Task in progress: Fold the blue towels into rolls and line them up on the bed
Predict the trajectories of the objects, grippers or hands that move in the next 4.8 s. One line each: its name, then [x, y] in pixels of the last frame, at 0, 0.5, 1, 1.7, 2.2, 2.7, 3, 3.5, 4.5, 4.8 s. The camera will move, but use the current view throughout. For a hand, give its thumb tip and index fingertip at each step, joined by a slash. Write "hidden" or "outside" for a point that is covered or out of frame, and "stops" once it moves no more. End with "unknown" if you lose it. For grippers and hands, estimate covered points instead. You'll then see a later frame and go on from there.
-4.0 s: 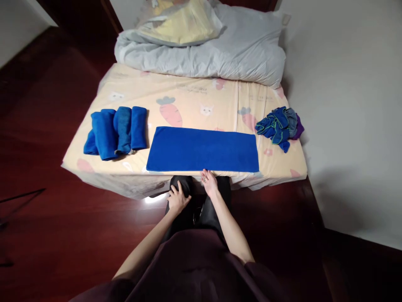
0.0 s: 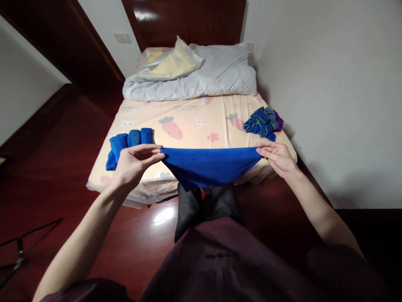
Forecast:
blue towel: [210, 165] [205, 152] [198, 127] [203, 152] [203, 154] [203, 155] [203, 156] [203, 157] [202, 150] [202, 148]
left hand: [167, 156]/[162, 148] [176, 127]/[170, 124] [172, 141]/[172, 136] [186, 173]/[184, 172] [188, 167]/[185, 169] [187, 144]/[185, 147] [186, 138]/[185, 140] [183, 137]/[183, 139] [183, 129]/[183, 130] [192, 133]/[190, 129]
right hand: [256, 151]/[258, 145] [235, 131]/[238, 126] [229, 137]/[230, 133] [224, 166]/[229, 167] [222, 164]/[226, 164] [218, 147]/[220, 146] [215, 139]/[217, 138] [216, 136]/[217, 137] [215, 130]/[214, 130] [208, 131]/[207, 129]

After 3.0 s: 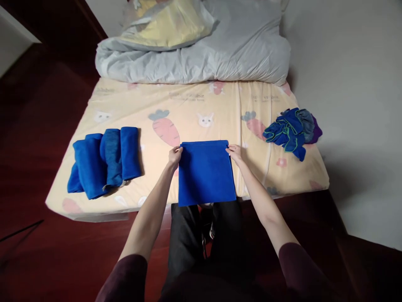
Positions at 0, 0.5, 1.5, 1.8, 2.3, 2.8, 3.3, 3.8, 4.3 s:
blue towel: [206, 172] [206, 172] [205, 160] stops
left hand: [184, 147]/[183, 148] [181, 144]/[180, 146] [181, 132]/[181, 132] [193, 140]/[190, 133] [196, 142]/[191, 133] [197, 162]/[194, 152] [196, 189]/[192, 176] [186, 212]/[183, 197] [183, 205]/[181, 199]
right hand: [225, 149]/[227, 148] [226, 143]/[227, 144] [224, 134]/[223, 134] [215, 138]/[214, 133] [215, 139]/[217, 131] [209, 158]/[210, 149] [220, 178]/[222, 167] [234, 207]/[234, 196] [235, 203]/[235, 195]

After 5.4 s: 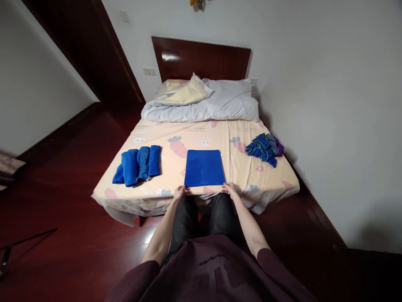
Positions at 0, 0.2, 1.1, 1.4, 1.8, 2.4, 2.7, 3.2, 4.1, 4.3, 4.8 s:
left hand: [186, 184]/[186, 187] [185, 186]/[184, 190] [188, 184]/[186, 182] [186, 178]/[185, 180] [185, 181]/[184, 183] [183, 184]/[183, 186] [183, 184]/[183, 186] [184, 184]/[183, 187] [191, 192]/[192, 184] [189, 191]/[192, 183] [187, 187]/[190, 183]

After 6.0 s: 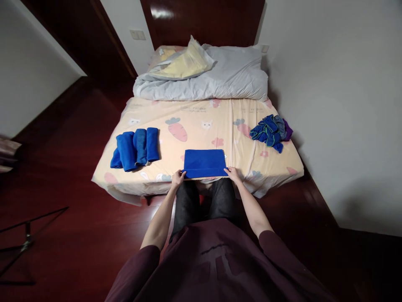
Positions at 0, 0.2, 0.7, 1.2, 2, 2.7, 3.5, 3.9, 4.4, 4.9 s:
left hand: [185, 172]/[184, 173] [185, 172]/[185, 173] [186, 173]/[185, 174] [186, 173]/[184, 174] [193, 179]/[195, 170] [185, 178]/[192, 169] [186, 172]/[186, 169] [184, 172]/[185, 171] stops
right hand: [223, 168]/[226, 172] [223, 169]/[225, 172] [223, 169]/[225, 172] [223, 170]/[225, 173] [219, 177]/[218, 170] [224, 172]/[219, 168] [222, 171]/[220, 167] [223, 169]/[224, 171] stops

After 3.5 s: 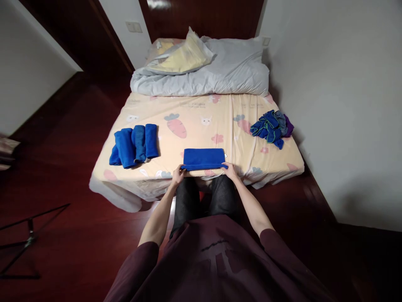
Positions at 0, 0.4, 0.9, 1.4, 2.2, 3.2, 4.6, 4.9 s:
blue towel: [204, 159] [205, 162] [205, 164] [205, 164] [205, 164] [204, 162] [204, 167] [203, 169]
left hand: [185, 169]/[186, 166] [184, 168]/[185, 168] [184, 168]/[184, 168] [184, 167]/[184, 169] [185, 171]/[184, 164] [191, 170]/[195, 164] [185, 168]/[184, 166] [184, 167]/[183, 167]

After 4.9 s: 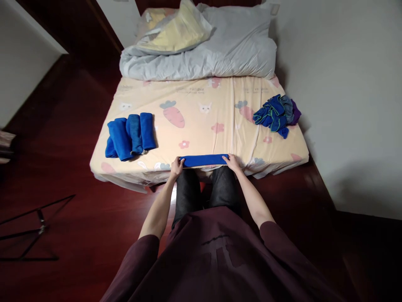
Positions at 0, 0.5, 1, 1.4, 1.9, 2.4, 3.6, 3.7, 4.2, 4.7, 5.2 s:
blue towel: [203, 160] [203, 160] [204, 161] [205, 161] [205, 161] [205, 160] [159, 141] [148, 140] [130, 133] [131, 131] [132, 129]
left hand: [184, 159]/[182, 158] [186, 156]/[185, 158] [185, 158]/[184, 159] [185, 158]/[183, 160] [185, 168]/[184, 167] [187, 157]/[185, 162] [176, 158]/[166, 152] [169, 156]/[159, 152] [152, 148]/[144, 145] [152, 146]/[145, 144] [150, 143]/[141, 142]
right hand: [223, 157]/[225, 159] [224, 156]/[226, 160] [224, 157]/[227, 162] [224, 158]/[228, 161] [224, 157]/[228, 159] [224, 158]/[228, 160] [142, 139]/[153, 132] [129, 139]/[141, 131] [111, 132]/[122, 123] [114, 131]/[125, 123] [115, 129]/[125, 122]

